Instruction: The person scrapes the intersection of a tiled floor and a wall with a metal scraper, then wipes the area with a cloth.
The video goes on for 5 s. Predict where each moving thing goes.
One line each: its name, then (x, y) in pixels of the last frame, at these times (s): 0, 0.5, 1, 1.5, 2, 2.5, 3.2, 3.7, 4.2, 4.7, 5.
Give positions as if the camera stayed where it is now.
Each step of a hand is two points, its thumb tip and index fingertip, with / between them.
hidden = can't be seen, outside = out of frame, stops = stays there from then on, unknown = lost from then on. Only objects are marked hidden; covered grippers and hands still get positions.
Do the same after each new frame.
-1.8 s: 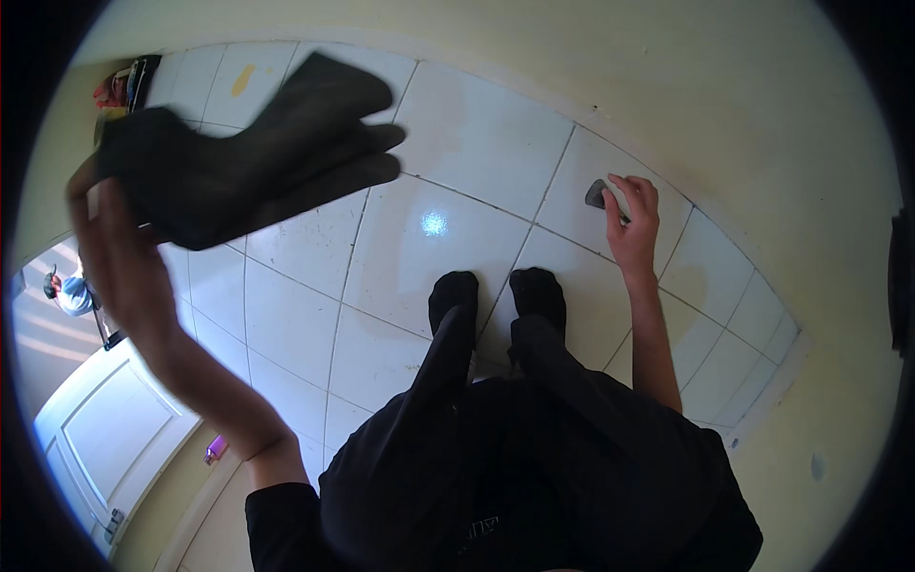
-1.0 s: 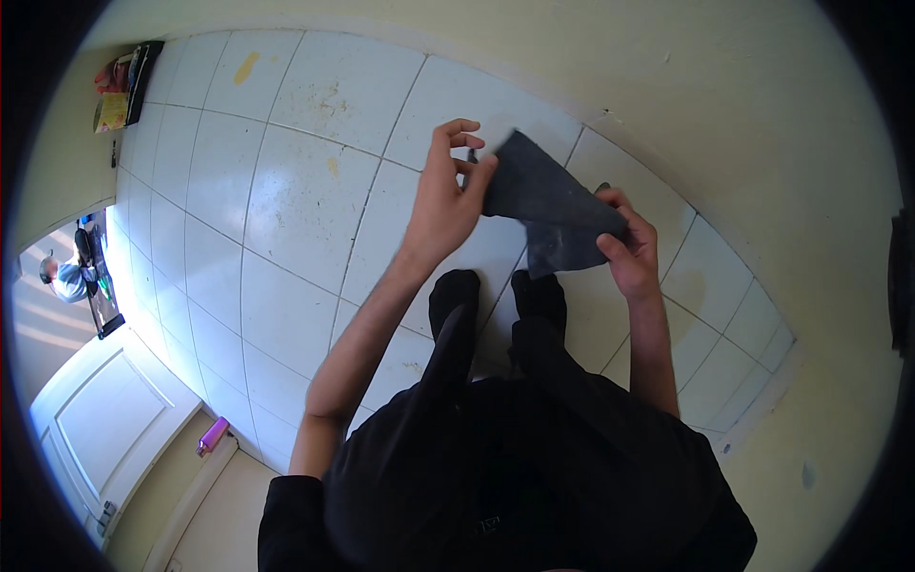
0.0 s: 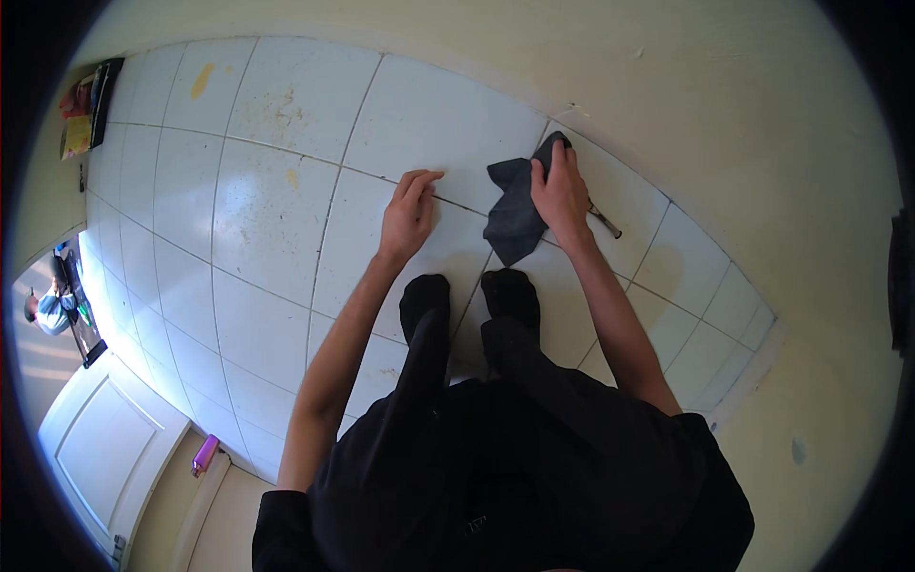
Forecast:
dark gray cloth: (522, 203) (495, 183) (500, 177) (500, 177) (481, 161) (416, 131) (470, 179) (401, 141) (372, 211) (471, 208) (410, 178)
right hand: (537, 159)/(556, 140) (484, 129)/(499, 107) (517, 143)/(518, 115) (509, 135)/(515, 108) (467, 120)/(468, 89) (386, 95)/(383, 65) (474, 159)/(485, 126) (387, 111)/(386, 76) (375, 213)/(347, 184) (475, 180)/(494, 147) (383, 149)/(391, 109)

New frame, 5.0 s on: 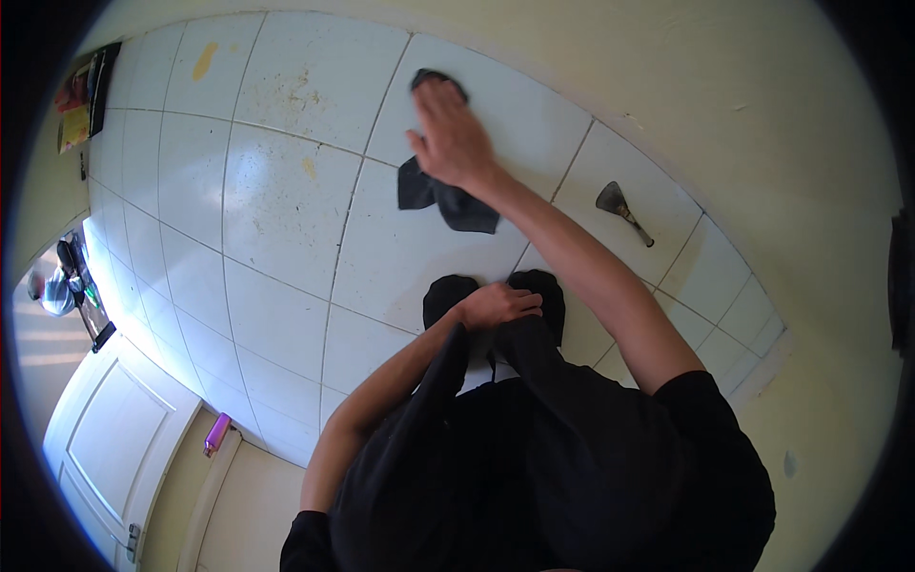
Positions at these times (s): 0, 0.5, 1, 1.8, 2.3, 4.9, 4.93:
dark gray cloth: (440, 169) (425, 237) (517, 206) (474, 154) (434, 208) (595, 325) (618, 331)
metal scraper: (623, 212) (623, 212) (623, 212) (623, 212) (623, 212) (610, 299) (617, 311)
left hand: (525, 319)/(538, 310) (520, 310)/(537, 304) (518, 310)/(534, 306) (523, 310)/(534, 305) (520, 319)/(531, 308) (521, 362)/(512, 331) (564, 360)/(561, 331)
right hand: (410, 136)/(421, 93) (415, 215)/(381, 188) (541, 174)/(580, 141) (452, 105)/(452, 65) (404, 171)/(376, 149) (595, 291)/(602, 277) (600, 304)/(608, 282)

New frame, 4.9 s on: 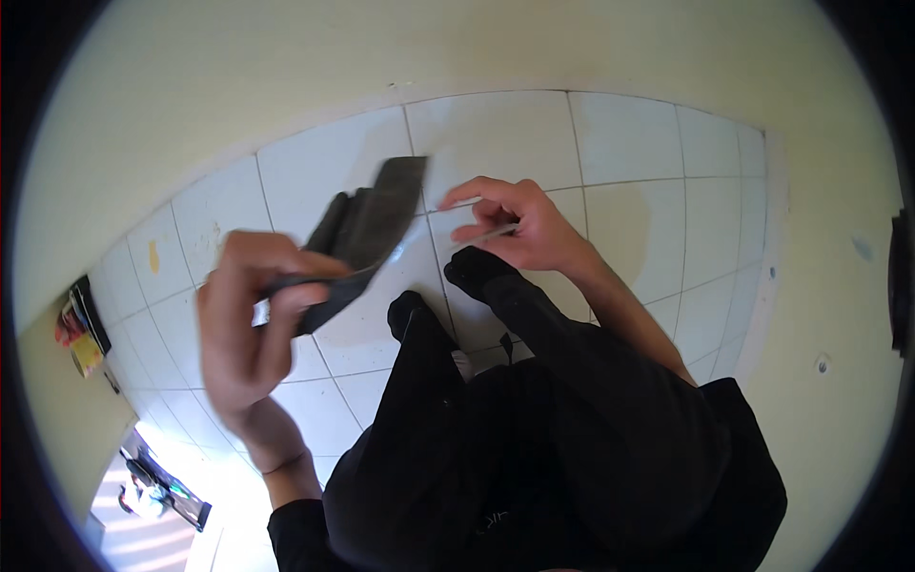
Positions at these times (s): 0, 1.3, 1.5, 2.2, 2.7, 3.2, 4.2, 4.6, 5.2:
dark gray cloth: (357, 240) (399, 282) (371, 285) (412, 170) (452, 164) (482, 159) (485, 156) (488, 151) (497, 141)
metal scraper: (496, 230) (571, 235) (568, 229) (558, 239) (560, 231) (557, 235) stops
left hand: (304, 289)/(282, 270) (341, 290)/(381, 239) (316, 276)/(329, 240) (430, 133)/(410, 125) (482, 132)/(467, 117) (518, 133)/(505, 115) (525, 134)/(518, 114) (533, 133)/(527, 113) (544, 131)/(541, 113)
right hand: (469, 236)/(453, 213) (560, 244)/(553, 231) (557, 237)/(552, 224) (557, 244)/(557, 233) (556, 235)/(549, 235) (551, 239)/(548, 237) stops

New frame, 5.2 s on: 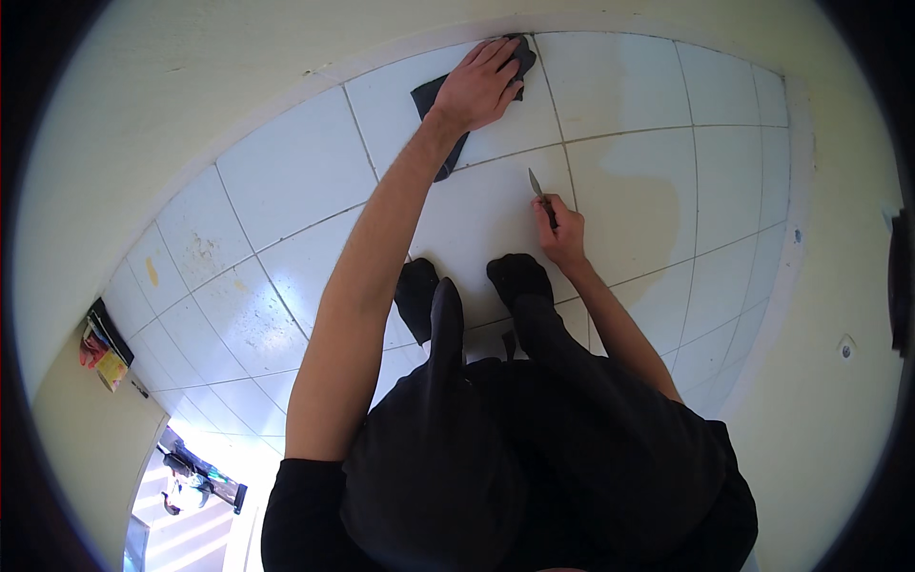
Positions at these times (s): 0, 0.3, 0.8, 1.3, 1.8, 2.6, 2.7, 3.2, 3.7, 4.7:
dark gray cloth: (466, 100) (474, 93) (478, 88) (470, 101) (473, 106) (479, 110) (479, 110) (479, 115) (481, 120) (489, 134)
left hand: (518, 82)/(514, 62) (525, 83)/(523, 64) (525, 84)/(523, 65) (527, 93)/(523, 73) (528, 101)/(524, 80) unknown

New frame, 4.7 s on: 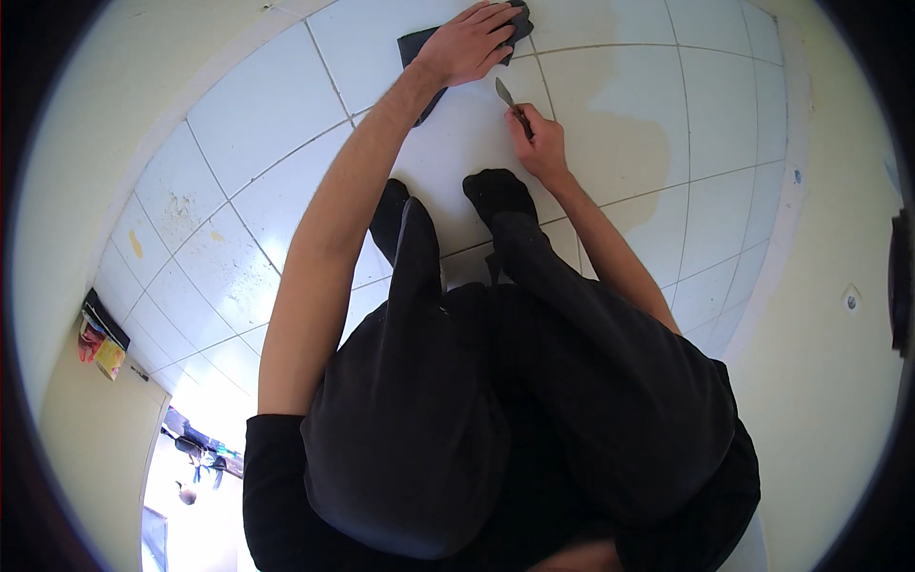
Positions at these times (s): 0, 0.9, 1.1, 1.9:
dark gray cloth: (456, 54) (463, 69) stops
metal scraper: (515, 109) (532, 91) (538, 68) (546, 83)
left hand: (507, 49)/(506, 27) (514, 67)/(515, 48) (512, 71)/(515, 51) (518, 76)/(520, 55)
right hand: (507, 116)/(511, 115) (532, 104)/(524, 99) (540, 83)/(538, 79) (549, 96)/(537, 98)

